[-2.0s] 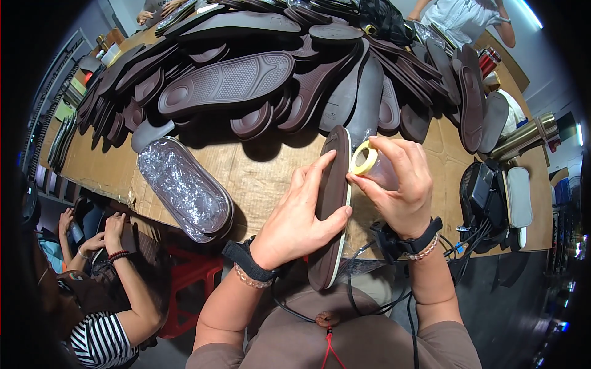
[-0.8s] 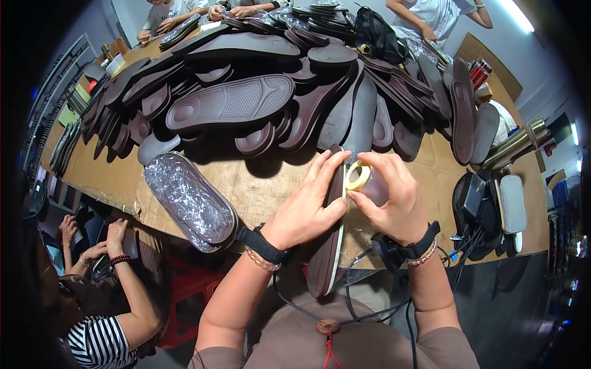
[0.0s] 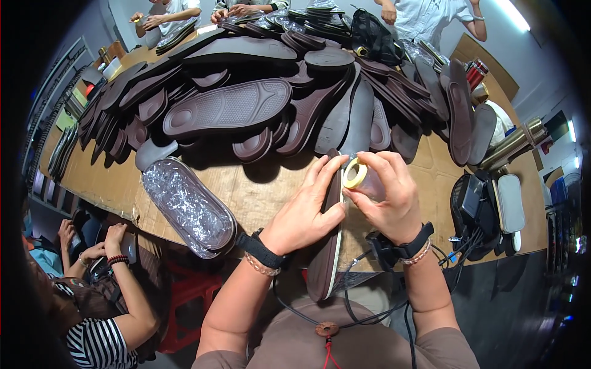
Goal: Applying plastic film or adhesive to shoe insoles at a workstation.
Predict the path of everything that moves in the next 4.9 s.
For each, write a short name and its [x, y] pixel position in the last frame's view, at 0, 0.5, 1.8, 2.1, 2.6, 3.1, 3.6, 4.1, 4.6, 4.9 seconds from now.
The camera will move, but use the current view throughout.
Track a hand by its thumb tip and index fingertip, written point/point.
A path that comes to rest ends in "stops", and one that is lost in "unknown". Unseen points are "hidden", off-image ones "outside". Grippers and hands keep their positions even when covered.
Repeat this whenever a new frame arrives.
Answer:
brown shoe sole with white edge: [328, 229] [325, 230] hidden hidden [307, 209] [320, 239] [325, 236] stops
roll of clear plastic film: [364, 179] [357, 177] hidden hidden [393, 149] [527, 227] [430, 183] [437, 184] stops
piece of clear plastic film: hidden hidden hidden hidden hidden [340, 223] [344, 223] [349, 219] [353, 218] [358, 215]
left hand: [339, 208]/[343, 155] [336, 195]/[339, 163] [399, 197]/[403, 172] [370, 163]/[377, 148] [324, 170]/[331, 151] [328, 189]/[331, 160] [337, 189]/[338, 159] stops
right hand: [352, 190]/[362, 153] [350, 187]/[359, 153] [298, 153]/[311, 146] [340, 148]/[356, 143] [381, 142]/[401, 136] [535, 244]/[532, 231] [442, 167]/[454, 164] [369, 203]/[371, 194] [365, 221]/[371, 212] [388, 220]/[390, 203]

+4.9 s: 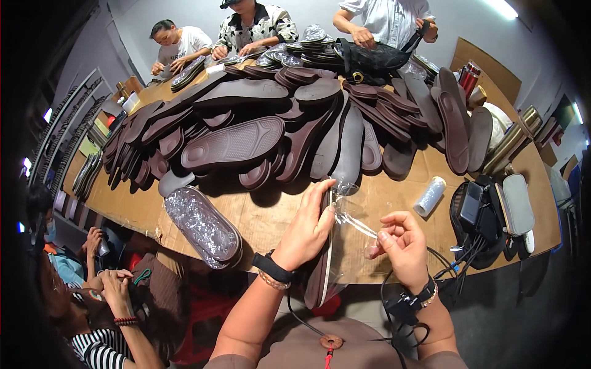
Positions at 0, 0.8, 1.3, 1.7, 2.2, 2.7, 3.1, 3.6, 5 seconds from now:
brown shoe sole with white edge: [323, 249] [320, 258] [319, 257] [322, 261] [323, 259] stops
piece of clear plastic film: [349, 231] [342, 241] [342, 245] [344, 253] [347, 250] [349, 249] [347, 249] [343, 258] [345, 247]
left hand: [331, 208]/[330, 181] [330, 223]/[328, 194] stops
right hand: [377, 234]/[380, 218] [344, 192]/[338, 180] [377, 242]/[372, 236] [337, 229]/[341, 197] [339, 218]/[342, 207] [339, 219]/[340, 213] [337, 219]/[340, 217] [335, 220]/[338, 215] [347, 195]/[351, 180]

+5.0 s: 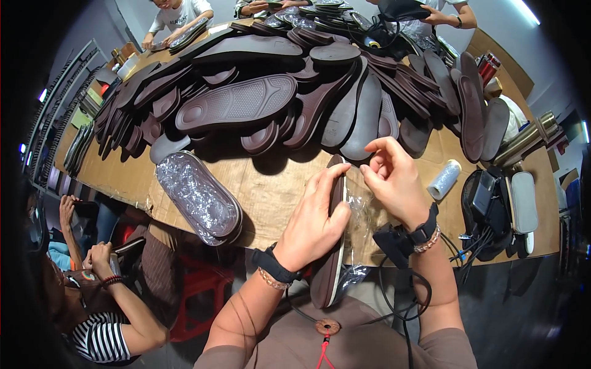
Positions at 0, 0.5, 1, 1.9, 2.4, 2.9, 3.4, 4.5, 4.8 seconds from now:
brown shoe sole with white edge: [332, 235] [330, 237] [332, 241] [347, 226] [356, 225] stops
piece of clear plastic film: [357, 226] [353, 227] [347, 229] [352, 215] [359, 219] [358, 220] [357, 218] [353, 220] [367, 218]
left hand: [343, 204]/[342, 165] [340, 171]/[336, 161] [339, 162]/[331, 149] [284, 228]/[270, 192] [324, 232]/[339, 202] [326, 214]/[337, 193] [329, 210]/[314, 207] [301, 212]/[306, 192] [351, 230]/[355, 214]
right hand: [362, 169]/[367, 152] [368, 213]/[370, 191] [327, 299]/[358, 232] [384, 243]/[378, 212] [349, 217]/[351, 214] [357, 245]/[356, 240] [356, 242]/[356, 239] [366, 225]/[363, 227] [368, 227]/[368, 226]

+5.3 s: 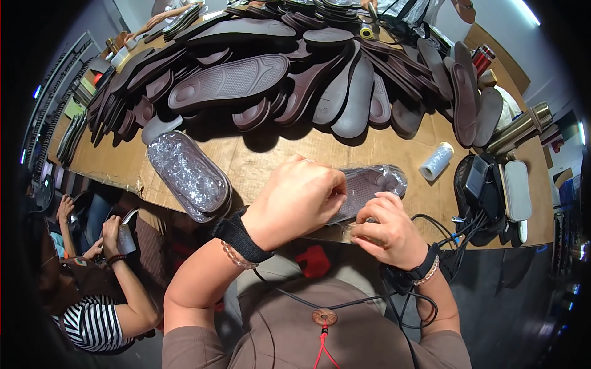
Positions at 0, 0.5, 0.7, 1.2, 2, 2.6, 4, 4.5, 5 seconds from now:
piece of clear plastic film: [356, 195] [352, 191] [351, 189] [353, 188] [348, 196] [346, 195] [347, 183] [366, 176] [369, 186]
left hand: [338, 199]/[334, 192] [340, 195]/[334, 192] [340, 196]/[336, 187] [342, 202]/[335, 193] [337, 201]/[338, 191] [335, 199]/[340, 184] [304, 161]/[296, 158] [357, 168]/[350, 160] [387, 175]/[375, 171]
right hand: [356, 242]/[356, 233] [352, 216]/[352, 209] [347, 210]/[350, 202] [348, 198]/[360, 190] [326, 218]/[335, 201] [347, 200]/[349, 190] [397, 166]/[399, 165] [410, 169]/[408, 150] [394, 188]/[399, 170]

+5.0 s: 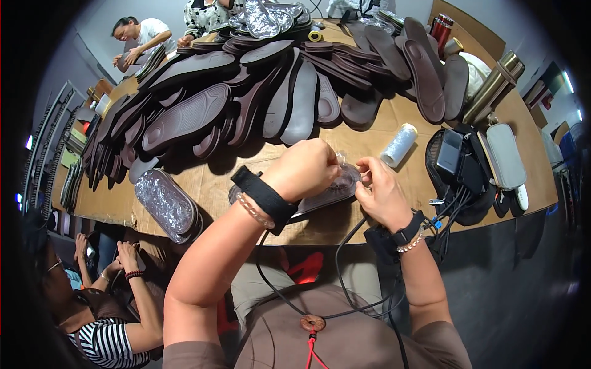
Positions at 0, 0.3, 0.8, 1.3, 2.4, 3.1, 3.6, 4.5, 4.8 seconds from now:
piece of clear plastic film: [329, 186] [327, 188] [328, 189] [335, 186] [313, 184] [300, 183] [299, 177] [282, 178] [276, 183]
left hand: [340, 172]/[330, 170] [340, 169]/[330, 177] [345, 168]/[347, 177] [322, 183]/[345, 174] [302, 146]/[299, 143] [261, 145]/[268, 140] [261, 170]/[268, 162] [248, 157]/[262, 151] [246, 168]/[273, 161]
right hand: [357, 183]/[360, 164] [356, 182]/[358, 169] [363, 177]/[361, 166] [342, 176]/[354, 155] [367, 162]/[369, 152] [345, 142]/[348, 138] [340, 136]/[345, 131] [289, 204]/[295, 192] [288, 212]/[293, 202]

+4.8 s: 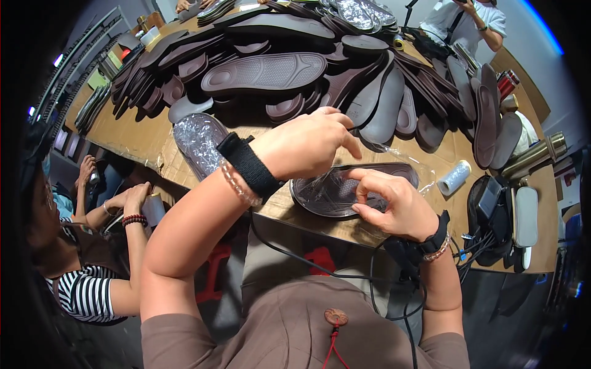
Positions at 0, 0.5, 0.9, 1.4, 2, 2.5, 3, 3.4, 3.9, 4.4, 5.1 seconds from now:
piece of clear plastic film: [355, 175] [351, 178] [352, 177] [345, 174] [340, 178] [346, 179] [351, 176] [348, 170] [350, 168] [348, 169] [346, 174]
left hand: [326, 149]/[353, 151] [315, 153]/[311, 155] [309, 177]/[305, 162] [298, 176]/[289, 171] [297, 170]/[290, 169] [295, 174]/[289, 169] [287, 176]/[286, 167] [380, 218]/[394, 196] [380, 190]/[389, 168] [379, 192]/[386, 175] [375, 199]/[388, 177]
right hand: [357, 208]/[367, 200] [358, 213]/[366, 200] [372, 207]/[374, 195] [354, 172]/[362, 167] [357, 176]/[367, 169] [344, 219]/[363, 215] [397, 163]/[416, 146] [401, 141]/[403, 142] [400, 147]/[400, 145] [402, 151]/[399, 146] [404, 159]/[400, 156]

